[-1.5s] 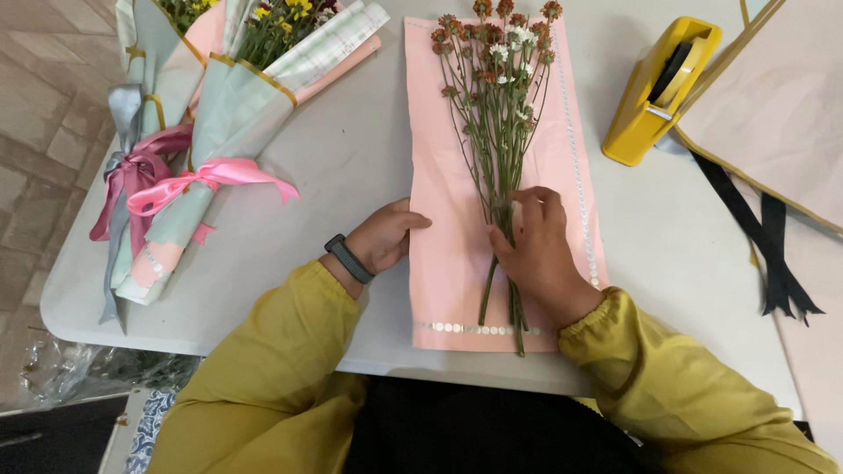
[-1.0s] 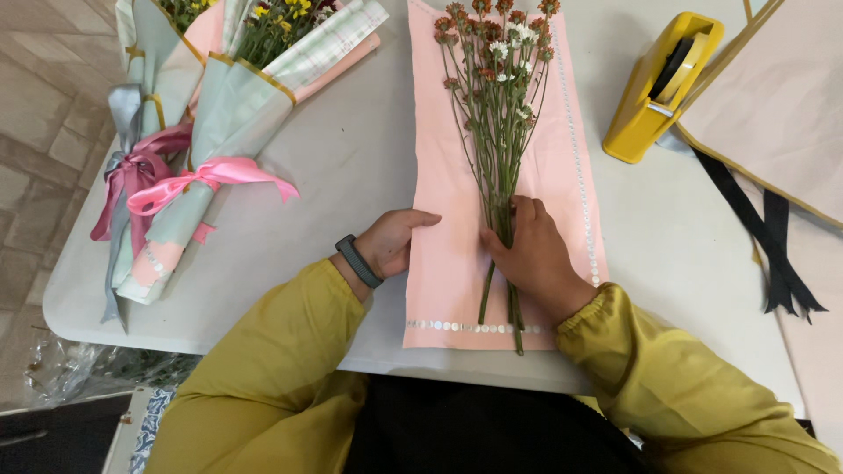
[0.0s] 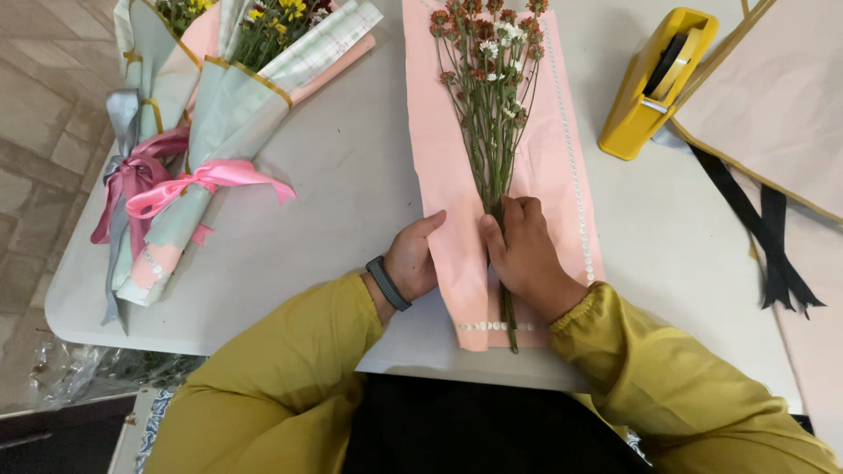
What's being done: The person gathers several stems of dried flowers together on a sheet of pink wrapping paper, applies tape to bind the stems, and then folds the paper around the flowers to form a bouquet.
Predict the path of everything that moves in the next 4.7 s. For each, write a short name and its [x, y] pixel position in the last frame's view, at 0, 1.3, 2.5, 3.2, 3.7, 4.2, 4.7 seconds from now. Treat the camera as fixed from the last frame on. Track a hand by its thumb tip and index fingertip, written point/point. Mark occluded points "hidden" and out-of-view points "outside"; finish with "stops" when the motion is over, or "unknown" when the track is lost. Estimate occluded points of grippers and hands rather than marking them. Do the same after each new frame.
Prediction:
bunch of red and white dried flowers: [493, 138] [492, 147] [483, 148] [477, 150] stops
left hand: [450, 206]/[472, 212] [407, 36]/[403, 30] [482, 216]/[440, 180] [492, 219]/[457, 180] [497, 238]/[446, 187] [487, 232]/[497, 209] [491, 233]/[492, 209]
right hand: [487, 216]/[504, 200] [464, 256]/[506, 204] [474, 253]/[497, 205] [480, 235]/[507, 204] [480, 229]/[485, 208] [483, 236]/[476, 219] [551, 203]/[588, 188]

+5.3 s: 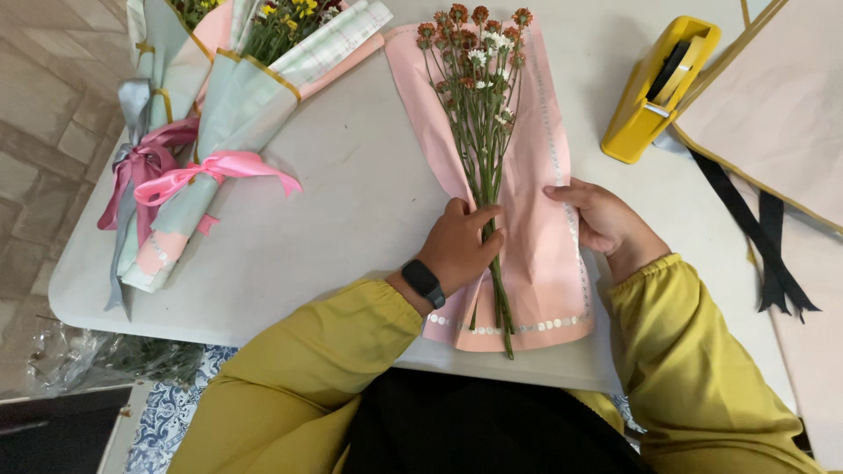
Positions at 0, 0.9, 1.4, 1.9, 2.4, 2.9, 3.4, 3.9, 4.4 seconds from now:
pink wrapping paper sheet: [503, 190] [501, 182] [502, 204] [490, 215] [488, 208] [496, 192] stops
bunch of red and white dried flowers: [481, 149] [476, 145] [485, 165] [479, 170] [475, 161] [482, 153] [482, 152] [483, 145] [484, 144]
left hand: [497, 233]/[498, 208] [507, 245]/[484, 202] [493, 278]/[489, 225] [480, 289]/[481, 237] [472, 270]/[474, 221] [487, 258]/[482, 215] [475, 238]/[485, 193] [481, 235]/[467, 187] [490, 229]/[471, 199]
right hand: [549, 191]/[539, 186] [516, 217]/[502, 195] [559, 126]/[542, 126] [584, 59]/[556, 76] [551, 113]/[545, 120] [521, 221]/[514, 210] [506, 221]/[500, 204] [516, 230]/[511, 219] [514, 222]/[505, 216]

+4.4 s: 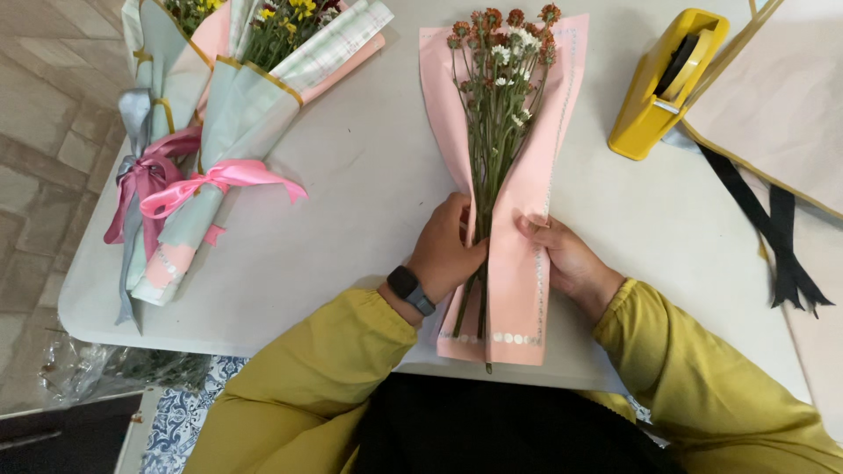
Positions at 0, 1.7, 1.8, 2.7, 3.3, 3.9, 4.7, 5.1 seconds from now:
pink wrapping paper sheet: [504, 192] [493, 222] [489, 221] [488, 217] [500, 224] [498, 221] [501, 221] [495, 211]
bunch of red and white dried flowers: [490, 150] [488, 163] [484, 160] [489, 167] [498, 172] [500, 170] [502, 171] [493, 156]
left hand: [498, 237]/[478, 206] [471, 291]/[464, 266] [467, 288]/[462, 265] [471, 292]/[464, 268] [483, 291]/[477, 261] [490, 280]/[466, 221] [504, 284]/[472, 221] [481, 256]/[466, 204]
right hand: [520, 225]/[510, 219] [577, 81]/[578, 65] [577, 51]/[570, 54] [590, 65]/[610, 53] [491, 244]/[484, 233] [495, 230]/[489, 219] [481, 236]/[483, 237] [519, 245]/[479, 240]

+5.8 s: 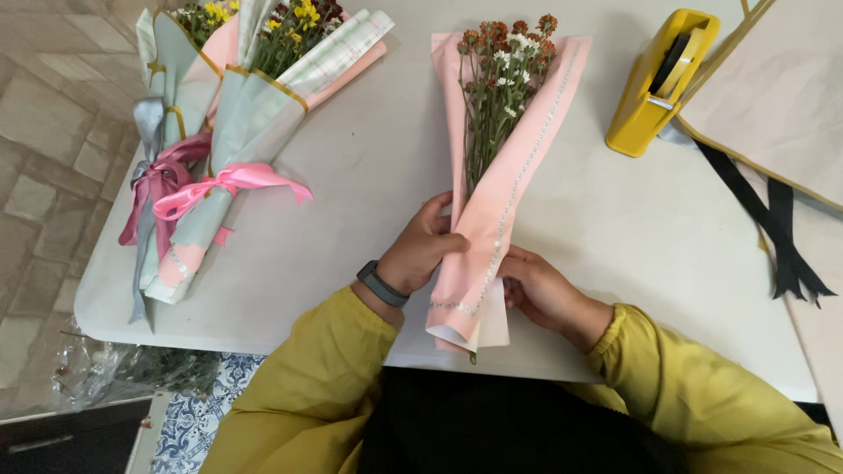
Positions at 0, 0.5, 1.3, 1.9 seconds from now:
left hand: [468, 244]/[460, 190] [488, 257]/[470, 204] [477, 242]/[460, 217] [467, 244]/[465, 235]
right hand: [486, 268]/[475, 262] [512, 247]/[510, 223] [467, 278]/[478, 231] [462, 292]/[469, 235]

